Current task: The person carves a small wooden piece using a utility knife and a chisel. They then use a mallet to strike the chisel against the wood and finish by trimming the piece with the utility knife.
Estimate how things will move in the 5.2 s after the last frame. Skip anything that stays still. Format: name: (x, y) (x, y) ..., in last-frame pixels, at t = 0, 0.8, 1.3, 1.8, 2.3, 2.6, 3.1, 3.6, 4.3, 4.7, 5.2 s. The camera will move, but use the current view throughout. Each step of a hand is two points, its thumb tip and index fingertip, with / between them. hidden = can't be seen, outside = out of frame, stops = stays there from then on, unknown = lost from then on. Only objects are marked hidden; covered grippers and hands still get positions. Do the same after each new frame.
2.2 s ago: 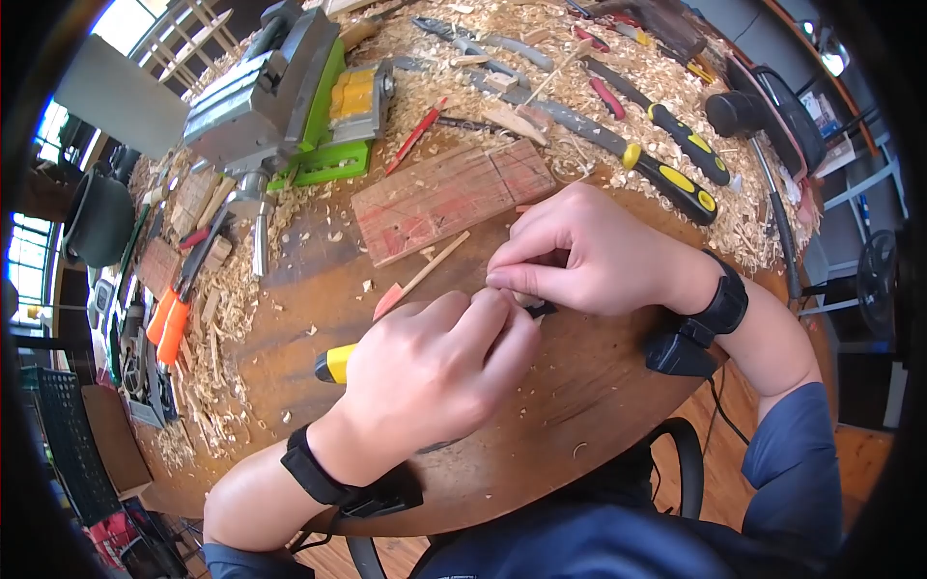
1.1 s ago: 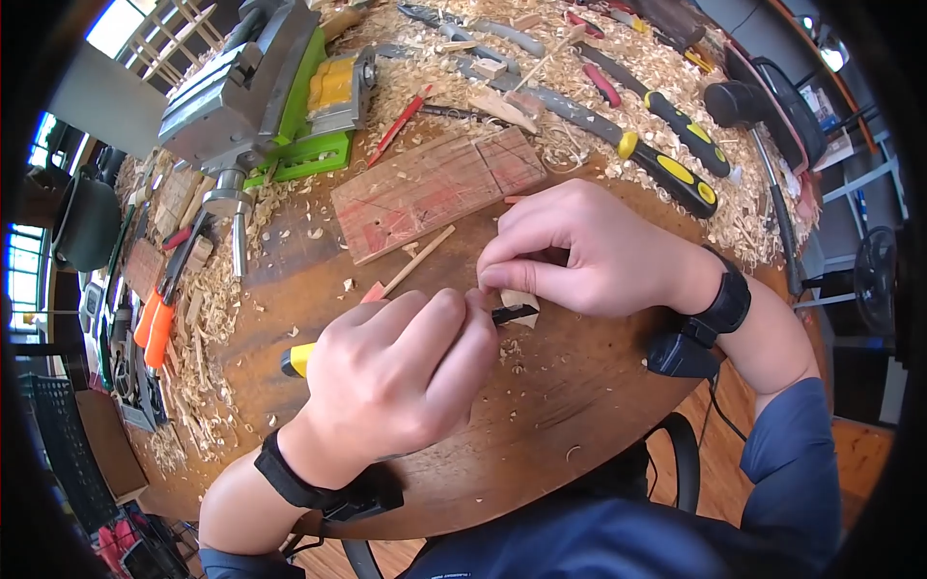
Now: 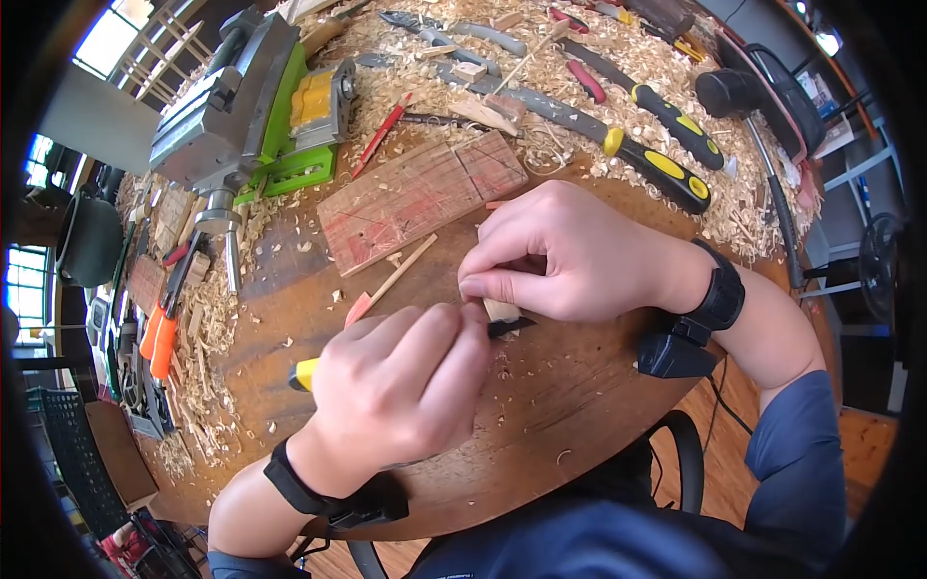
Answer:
yellow and black utility knife: (398, 353) (398, 360) (387, 354) (393, 356) (396, 370) (378, 350) (382, 348) (383, 349) (388, 354) (395, 361) (389, 350)
left hand: (463, 348)/(470, 323) (462, 344)/(472, 321) (454, 346)/(459, 312) (461, 340)/(465, 329) (467, 355)/(465, 346) (446, 346)/(446, 309) (445, 324)/(450, 320) (448, 349)/(455, 313) (452, 327)/(456, 338) (460, 342)/(468, 338) (454, 339)/(460, 309)

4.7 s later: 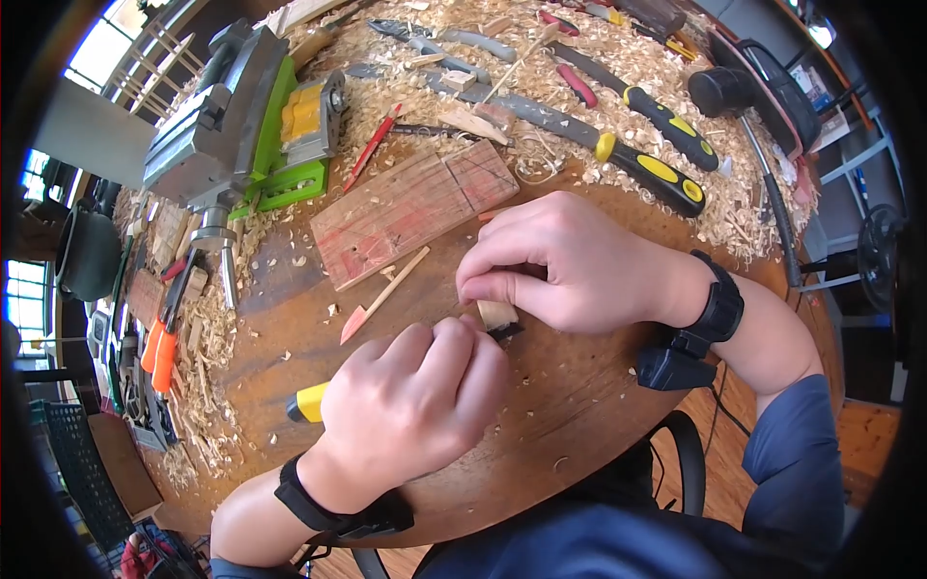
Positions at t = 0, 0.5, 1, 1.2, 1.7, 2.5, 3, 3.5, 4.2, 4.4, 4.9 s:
yellow and black utility knife: (391, 373) (385, 363) (386, 363) (385, 363) (393, 374) (382, 378) (361, 369) (379, 345) (341, 324) (368, 351) (391, 354)
small pointed wooden piece: (497, 311) (498, 312) (497, 312) (497, 312) (496, 313) (495, 306) (498, 301) (504, 284) (511, 332) (508, 332) (507, 322)
left hand: (455, 353)/(463, 349) (449, 351)/(454, 322) (450, 338)/(452, 340) (445, 339)/(450, 344) (456, 356)/(467, 346) (451, 374)/(451, 360) (429, 370)/(428, 341) (402, 342)/(418, 308) (382, 325)/(368, 299) (409, 355)/(408, 326) (444, 357)/(448, 328)

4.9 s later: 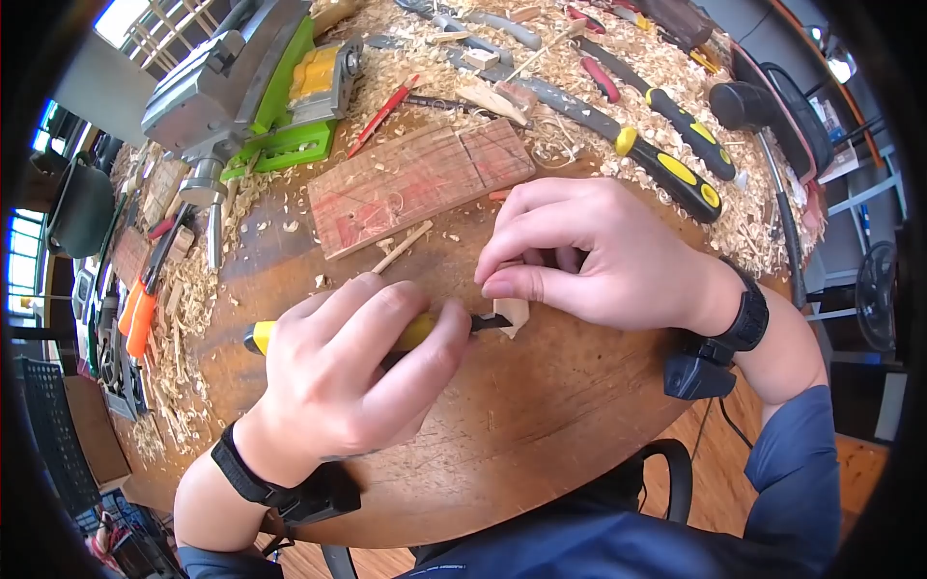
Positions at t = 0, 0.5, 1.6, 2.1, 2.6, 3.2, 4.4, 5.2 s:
yellow and black utility knife: (380, 333) (376, 332) (367, 348) (364, 345) (364, 341) (368, 344) (370, 347) (370, 354)
left hand: (437, 343)/(447, 309) (450, 346)/(460, 316) (441, 361)/(454, 329) (441, 352)/(450, 324) (440, 347)/(449, 321) (443, 357)/(456, 329) (442, 356)/(455, 334) (449, 354)/(462, 343)
right hand: (498, 290)/(497, 278) (498, 283)/(492, 274) (504, 281)/(498, 277) (502, 283)/(499, 278) (505, 287)/(502, 280) (519, 299)/(504, 293) (520, 302)/(519, 295) (522, 303)/(520, 296)

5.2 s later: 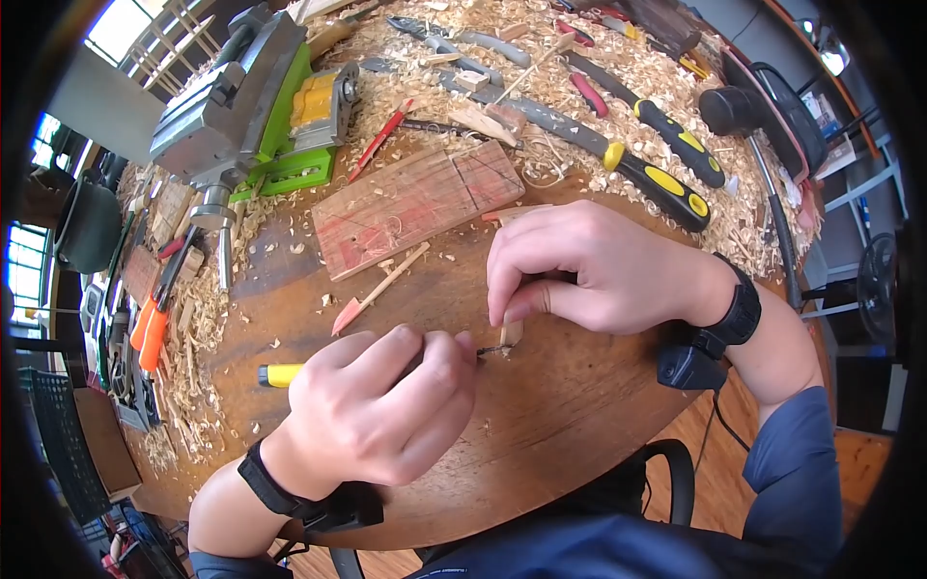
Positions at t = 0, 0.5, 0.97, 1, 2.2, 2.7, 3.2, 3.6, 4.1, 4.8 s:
yellow and black utility knife: (374, 368) (377, 371) (370, 365) (369, 364) (352, 361) (350, 360) (351, 359) (350, 361) (351, 354) (340, 338)
small pointed wooden piece: (510, 330) (509, 330) (513, 327) (514, 327) (529, 323) (529, 328) (526, 325) (525, 326) (521, 321) (518, 272)
left hand: (447, 366)/(457, 356) (445, 385)/(459, 368) (435, 370)/(449, 351) (435, 369)/(450, 351) (415, 337)/(425, 327) (424, 351)/(426, 327) (427, 353)/(427, 329) (422, 360)/(427, 333) (416, 355)/(425, 320) (419, 329)/(410, 295)
right hand: (513, 318)/(511, 311) (513, 315)/(509, 309) (515, 313)/(513, 307) (514, 313)/(513, 307) (558, 319)/(525, 315) (559, 322)/(525, 319) (556, 320)/(521, 313) (554, 318)/(514, 309) (544, 308)/(513, 293) (517, 278)/(517, 269)

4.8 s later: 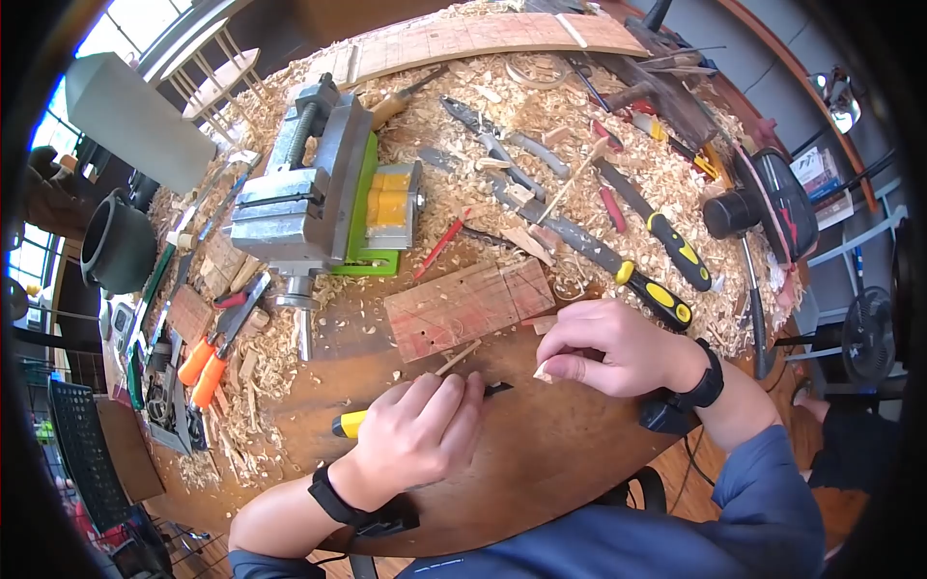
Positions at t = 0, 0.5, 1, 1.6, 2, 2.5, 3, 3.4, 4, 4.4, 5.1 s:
yellow and black utility knife: (414, 408) (427, 398) (422, 408) (423, 395) (430, 400) (434, 397) (438, 404) stops
left hand: (472, 402)/(470, 382) (469, 404)/(483, 392) (470, 409)/(475, 379) (474, 403)/(488, 371) (482, 406)/(501, 379) (491, 402)/(507, 378) (495, 404)/(504, 386) (496, 403)/(498, 397) (495, 406)/(502, 397) (492, 395)/(495, 394) (492, 401)/(502, 399)
right hand: (546, 377)/(545, 368) (541, 367)/(535, 355) (543, 365)/(534, 353) (536, 371)/(530, 367) (528, 374)/(528, 370) (523, 373)/(526, 368) (525, 371)/(525, 368) stops

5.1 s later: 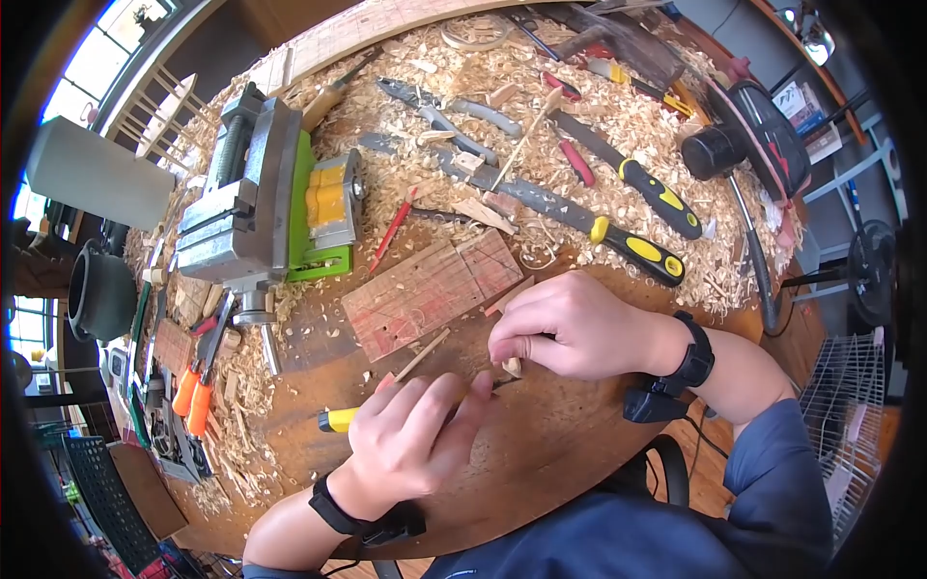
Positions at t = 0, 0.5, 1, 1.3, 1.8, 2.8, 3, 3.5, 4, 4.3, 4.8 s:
yellow and black utility knife: (410, 405) (414, 406) (392, 411) (391, 407) (385, 409) (384, 409) (383, 409) (383, 408) (383, 409) (383, 408) (391, 408)
small pointed wooden piece: (511, 365) (513, 365) (512, 307) (517, 320) (506, 342) (497, 341) (496, 342) (504, 338) (504, 337) stops
left hand: (468, 392)/(475, 390) (473, 392)/(477, 391) (451, 405)/(455, 391) (451, 404)/(448, 373) (448, 406)/(441, 386) (451, 409)/(443, 387) (451, 407)/(442, 388) (450, 409)/(442, 387) (451, 409)/(444, 388) (451, 409)/(442, 389) (439, 413)/(444, 405)
right hand: (503, 351)/(500, 352) (504, 352)/(504, 352) (515, 314)/(484, 281) (523, 335)/(510, 305) (516, 360)/(519, 337) (513, 354)/(510, 345) (514, 354)/(506, 344) (517, 351)/(488, 330) (519, 351)/(488, 328) (517, 351)/(488, 326) (513, 347)/(492, 316)

